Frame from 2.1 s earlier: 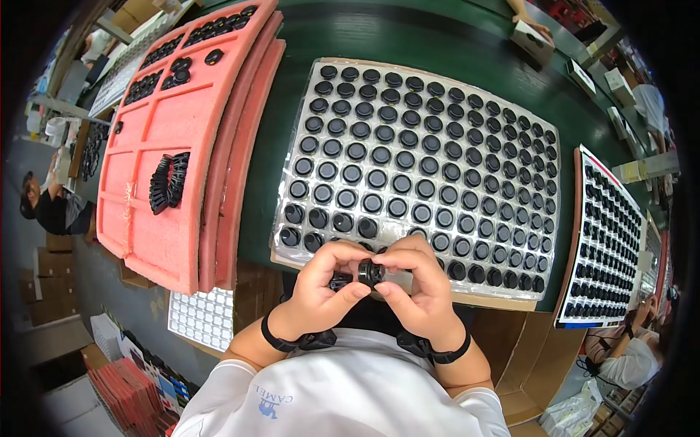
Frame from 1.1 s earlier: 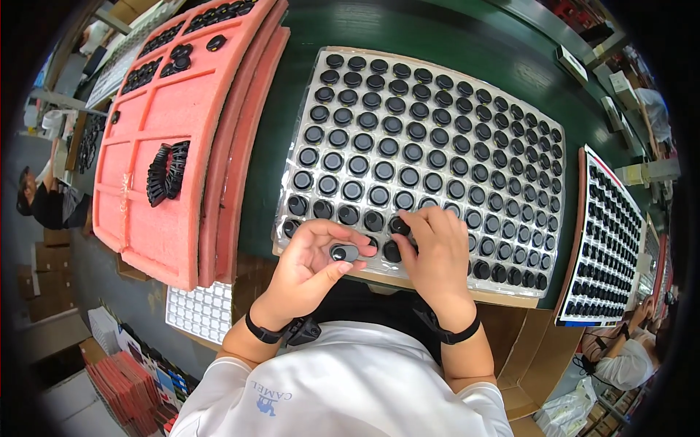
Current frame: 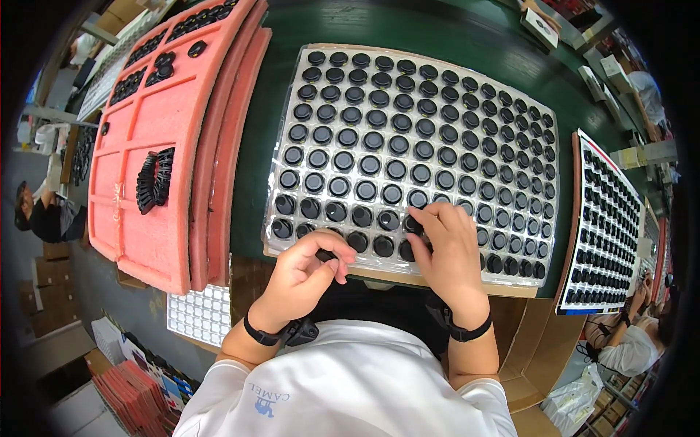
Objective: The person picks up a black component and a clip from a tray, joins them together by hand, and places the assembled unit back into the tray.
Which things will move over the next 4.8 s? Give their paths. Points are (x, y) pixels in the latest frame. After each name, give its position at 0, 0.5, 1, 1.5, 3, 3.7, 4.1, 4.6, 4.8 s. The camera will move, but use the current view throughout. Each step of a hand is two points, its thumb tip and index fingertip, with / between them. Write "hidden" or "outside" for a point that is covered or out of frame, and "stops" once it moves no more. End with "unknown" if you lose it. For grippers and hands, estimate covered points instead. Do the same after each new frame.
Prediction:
round black component: (413, 224) (378, 261) (366, 264) (364, 266) (365, 269) (427, 228) (414, 224) stops
black oval clip: hidden (387, 257) (399, 252) (375, 265) (376, 268) hidden hidden hidden hidden
black oval clip: (326, 255) (332, 257) (339, 261) (340, 264) (343, 268) (340, 250) (347, 254) (366, 256) (408, 241)
left hand: (336, 264)/(349, 255) (371, 279)/(370, 250) (357, 280)/(361, 246) (363, 285)/(357, 249) (362, 291)/(357, 254) (353, 267)/(357, 237) (351, 262)/(356, 236) (352, 282)/(371, 233) (346, 277)/(365, 232)
right hand: (421, 237)/(418, 214) (387, 269)/(387, 246) (413, 244)/(383, 241) (397, 264)/(387, 239) (374, 288)/(377, 250) (428, 244)/(435, 225) (420, 234)/(424, 217) (375, 267)/(377, 246) (405, 253)/(411, 233)

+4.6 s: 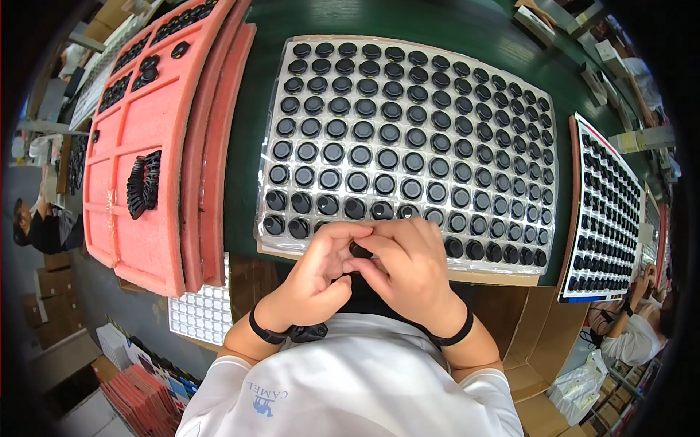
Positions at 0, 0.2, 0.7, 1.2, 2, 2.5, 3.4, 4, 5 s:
round black component: (434, 217) (433, 218) (431, 219) (374, 261) (367, 253) (369, 257) (368, 256) (416, 222) (433, 221)
black oval clip: (360, 249) (402, 232) (424, 221) (382, 255) (381, 245) (381, 251) (379, 254) hidden hidden
left hand: (347, 277)/(363, 225) (340, 271)/(357, 225) (356, 266)/(365, 242) (370, 278)/(370, 244) (365, 273)/(363, 236) (364, 278)/(362, 244) (364, 278)/(358, 240) (359, 265)/(353, 223) (325, 255)/(329, 235)
right hand: (369, 260)/(370, 239) (401, 245)/(406, 224) (426, 234)/(433, 217) (380, 265)/(383, 240) (392, 248)/(385, 226) (389, 247)/(380, 229) (382, 273)/(384, 235) (418, 240)/(423, 218) (399, 284)/(392, 279)

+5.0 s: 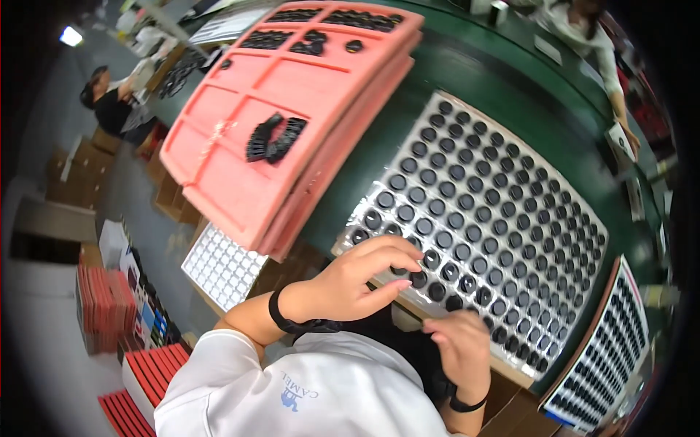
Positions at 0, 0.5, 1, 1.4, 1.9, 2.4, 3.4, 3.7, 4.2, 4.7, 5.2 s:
stack of black clips: (262, 135) (262, 135) (269, 128) (237, 111) (288, 173) (439, 303) (448, 329) (443, 332) (443, 331) (419, 340) (407, 320)
left hand: (400, 282)/(413, 268) (248, 147)/(249, 134) (271, 128)/(261, 131) (228, 103)/(240, 107) (268, 175)/(297, 155) (437, 324)/(456, 283) (434, 344)/(455, 311) (437, 346)/(449, 321) (430, 344)/(442, 319) (426, 360)/(440, 347) (418, 348)/(415, 341)
right hand: (437, 332)/(434, 326) (412, 336)/(388, 316) (416, 343)/(395, 327) (418, 338)/(401, 326) (414, 336)/(401, 327) (436, 337)/(446, 298) (444, 342)/(461, 315) (441, 342)/(459, 320) (446, 345)/(464, 323) (431, 352)/(440, 334) (473, 332)/(485, 315)

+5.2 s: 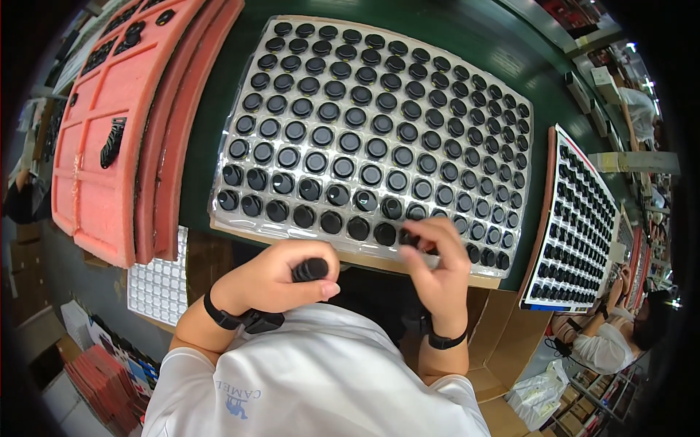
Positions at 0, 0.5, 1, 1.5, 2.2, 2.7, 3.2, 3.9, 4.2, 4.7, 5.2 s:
round black component: (417, 214) (419, 217) (361, 269) (355, 260) (368, 267) (365, 274) (364, 277) (358, 268) (384, 255) (418, 215) (417, 215)
stack of black clips: (311, 270) (302, 257) (320, 258) (310, 247) (325, 271) (321, 278) (318, 284) (314, 270) (318, 259) (316, 252) (342, 268)
black oval clip: (409, 237) (431, 223) (373, 270) (410, 253) (380, 264) (379, 272) (380, 275) (373, 267) (396, 256) hidden hidden
left hand: (335, 298)/(329, 290) (340, 276)/(335, 267) (357, 288)/(364, 247) (351, 280)/(364, 239) (361, 287)/(364, 247) (358, 293)/(363, 254) (356, 295)/(361, 256) (357, 292)/(356, 244) (350, 286)/(356, 239) (292, 218)/(345, 236) (334, 242)/(366, 230)
right hand: (399, 256)/(405, 232) (423, 232)/(427, 213) (368, 283)/(378, 256) (434, 243)/(397, 235) (392, 265)/(381, 237) (402, 263)/(391, 240) (392, 271)/(388, 238) (364, 288)/(377, 251) (386, 266)/(397, 242) (427, 223)/(432, 208) (358, 274)/(363, 245)

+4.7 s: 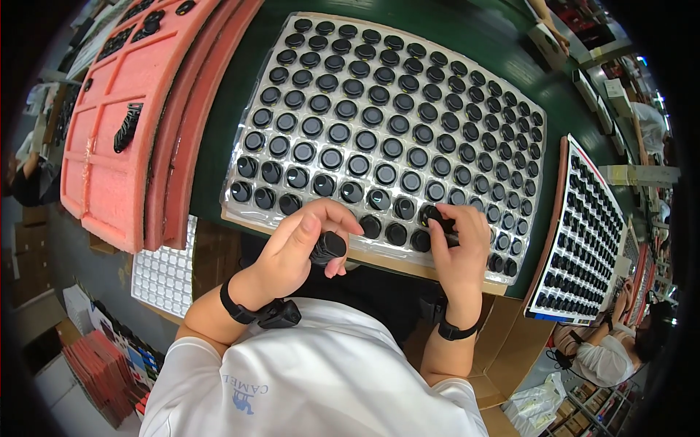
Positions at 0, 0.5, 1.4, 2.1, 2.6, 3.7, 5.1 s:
round black component: (450, 222) (450, 222) (455, 224) (369, 254) (366, 249) (372, 271) (366, 261)
stack of black clips: (328, 247) (353, 264) (336, 245) (323, 251) (323, 245) (332, 274) (321, 261)
black oval clip: hidden hidden (463, 228) (415, 258) (412, 256) (397, 266) (378, 260)
left hand: (306, 211)/(357, 233) (347, 237)/(378, 228) (338, 247)/(366, 241) (362, 279)/(366, 235) (360, 271)/(368, 228) (361, 282)/(377, 248) (361, 277)/(371, 236)
right hand: (437, 225)/(443, 210) (368, 271)/(375, 242) (456, 233)/(464, 220) (423, 258)/(401, 238) (435, 258)/(405, 232) (397, 262)/(398, 235) (375, 280)/(397, 240)

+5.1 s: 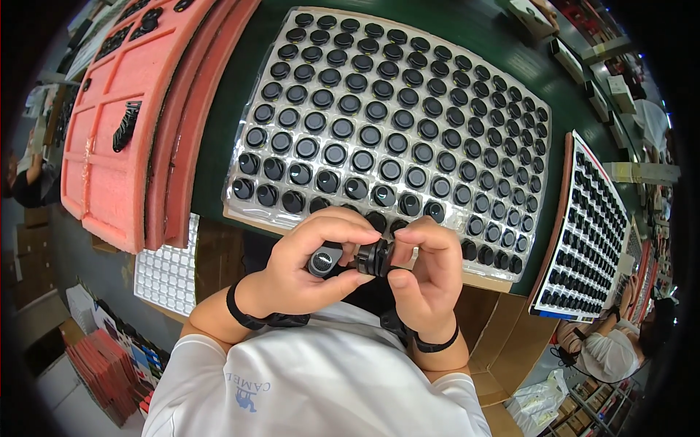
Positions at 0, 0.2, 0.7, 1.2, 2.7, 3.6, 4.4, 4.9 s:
round black component: (371, 259) (370, 255) (361, 240) (369, 245) (457, 219) stops
round black component: (475, 226) (475, 226) (475, 226) (475, 226) (475, 226) (476, 229) (377, 252) (374, 253)
stack of black clips: (325, 259) (323, 258) (324, 229) (330, 231) (364, 266) (339, 251) (332, 249) (331, 251)
black oval clip: hidden hidden hidden hidden hidden (480, 234) (425, 254) (428, 262)
left hand: (366, 275)/(377, 233) (364, 274)/(374, 229) (341, 241)/(379, 226) (351, 248)/(381, 227) (359, 254)/(390, 226) (358, 272)/(384, 234) (368, 275)/(378, 234) (369, 280)/(372, 234)
right hand: (380, 279)/(403, 238) (369, 273)/(389, 235) (371, 282)/(397, 235) (376, 297)/(392, 259) (368, 274)/(374, 246) (473, 239)/(483, 227) (441, 245)/(418, 231) (443, 264)/(421, 240)

